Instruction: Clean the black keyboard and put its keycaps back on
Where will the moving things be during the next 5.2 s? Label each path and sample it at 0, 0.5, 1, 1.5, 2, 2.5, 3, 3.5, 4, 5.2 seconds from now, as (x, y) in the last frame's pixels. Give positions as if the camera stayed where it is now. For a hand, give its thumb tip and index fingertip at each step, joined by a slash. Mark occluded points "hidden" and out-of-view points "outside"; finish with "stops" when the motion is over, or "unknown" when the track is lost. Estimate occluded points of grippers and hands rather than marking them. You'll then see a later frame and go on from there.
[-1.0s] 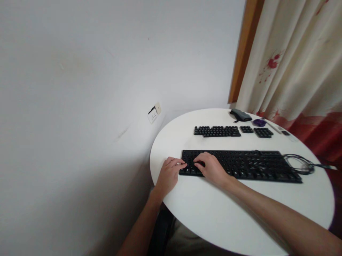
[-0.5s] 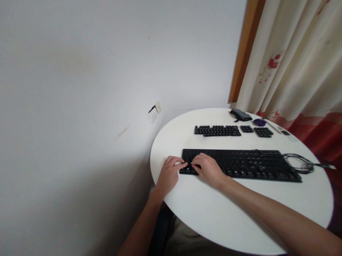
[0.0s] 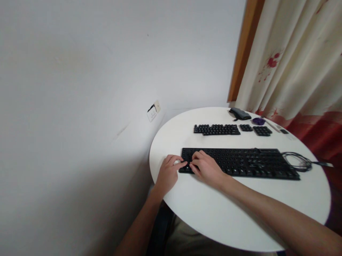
black keycap: hidden hidden hidden hidden hidden hidden hidden hidden (209, 131) (216, 145)
left hand: (176, 167)/(189, 163) (175, 166)/(189, 163) (174, 166)/(187, 159) (175, 167)/(187, 161) (178, 170)/(194, 163) (180, 158)/(188, 151) (202, 129)/(204, 127) (202, 134)/(204, 131) (204, 136)/(205, 135) (203, 139)/(205, 139)
right hand: (191, 165)/(192, 169) (191, 166)/(193, 170) (196, 162)/(192, 163) (202, 157)/(194, 157) (203, 157)/(195, 158) (204, 155)/(196, 156) (213, 148)/(206, 149) (219, 142)/(214, 139) (212, 134)/(208, 132) (217, 146)/(214, 145)

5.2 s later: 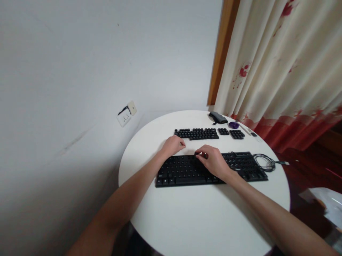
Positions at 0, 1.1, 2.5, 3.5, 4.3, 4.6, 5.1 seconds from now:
black keycap: (183, 144) (178, 153) (176, 174) stops
black keycap: (196, 154) (194, 158) (180, 174) stops
left hand: (184, 146)/(186, 146) (178, 154)/(179, 154) (175, 176)/(178, 177) (176, 176)/(178, 176) (176, 176)/(178, 178) stops
right hand: (198, 155)/(195, 153) (196, 160)/(193, 159) (182, 176)/(180, 177) (182, 176)/(180, 179) stops

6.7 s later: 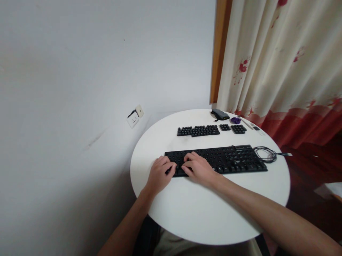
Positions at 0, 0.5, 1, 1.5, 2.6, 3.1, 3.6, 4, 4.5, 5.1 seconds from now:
black keycap: hidden hidden hidden hidden hidden (194, 136) (197, 142) (193, 142) (184, 152) (185, 163)
black keycap: hidden hidden hidden hidden hidden hidden hidden (197, 141) (196, 144) (193, 161)
left hand: (175, 165)/(176, 168) (175, 165)/(175, 172) (169, 161)/(169, 170) (163, 159)/(162, 169) (194, 133)/(195, 133) (195, 137)/(195, 135) (194, 144)/(197, 141) (193, 145)/(195, 143) (185, 156)/(186, 153) (186, 166)/(187, 163)
right hand: (183, 167)/(184, 170) (189, 167)/(182, 171) (188, 165)/(180, 166) (188, 167)/(178, 168) (215, 139)/(209, 140) (216, 138)/(210, 138) (207, 142)/(204, 142) (199, 143)/(197, 142) (198, 145)/(196, 145) (195, 161)/(193, 161)

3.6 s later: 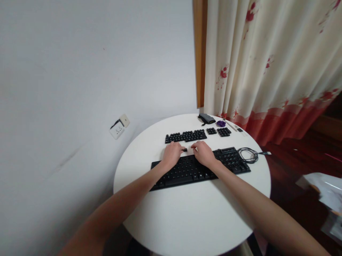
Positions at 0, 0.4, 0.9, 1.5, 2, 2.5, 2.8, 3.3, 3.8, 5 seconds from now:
black keycap: (185, 149) (181, 149) (171, 162) (173, 173) (174, 173) stops
black keycap: hidden (185, 148) (183, 151) (181, 170) (180, 171) (178, 174) stops
left hand: (183, 151)/(185, 148) (182, 152)/(183, 150) (173, 165)/(174, 162) (173, 176)/(175, 173) (173, 176)/(176, 174) (173, 177)/(176, 175) (173, 177)/(176, 176) stops
right hand: (195, 149)/(191, 148) (187, 150)/(185, 149) (186, 152)/(184, 152) (183, 170)/(181, 170) (183, 172)/(180, 172) (181, 176)/(178, 176) (180, 177)/(177, 177) (179, 176)/(178, 179) stops

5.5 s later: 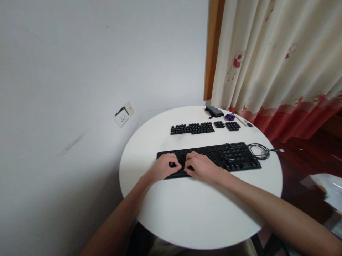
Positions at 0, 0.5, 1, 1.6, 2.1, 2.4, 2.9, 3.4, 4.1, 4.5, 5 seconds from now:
black keycap: hidden hidden hidden hidden hidden hidden hidden hidden (191, 132) (190, 135) (186, 144)
left hand: (181, 167)/(181, 170) (180, 164)/(181, 167) (173, 163)/(180, 169) (173, 163)/(180, 169) (173, 164)/(181, 169) (174, 163)/(180, 169) (174, 163)/(181, 170) (173, 151)/(180, 150) (192, 134)/(194, 131) (191, 136)/(192, 137) (189, 147)/(189, 144)
right hand: (186, 170)/(187, 172) (185, 166)/(185, 169) (191, 164)/(183, 168) (191, 165)/(183, 169) (190, 165)/(183, 169) (190, 165)/(183, 169) (191, 165)/(183, 169) (194, 159)/(187, 163) (202, 148)/(196, 151) (204, 144)/(198, 146) (200, 133)/(196, 133)

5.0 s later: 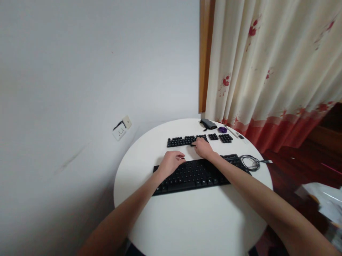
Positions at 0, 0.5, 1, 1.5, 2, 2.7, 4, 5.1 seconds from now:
black keycap: (183, 157) (178, 162) (184, 176) (186, 178) stops
black keycap: (192, 145) (192, 148) (189, 154) (190, 174) (189, 178) stops
left hand: (185, 160)/(186, 157) (180, 165)/(181, 162) (185, 177)/(186, 177) (186, 178)/(188, 178) (188, 180)/(188, 181) (188, 180)/(188, 182) (187, 180)/(187, 183) (184, 173)/(184, 178)
right hand: (196, 146)/(192, 146) (193, 148)/(192, 149) (190, 155)/(189, 155) (191, 176)/(190, 177) (190, 180)/(190, 181) (191, 180)/(190, 183) (192, 181)/(191, 184) (192, 174)/(190, 177)

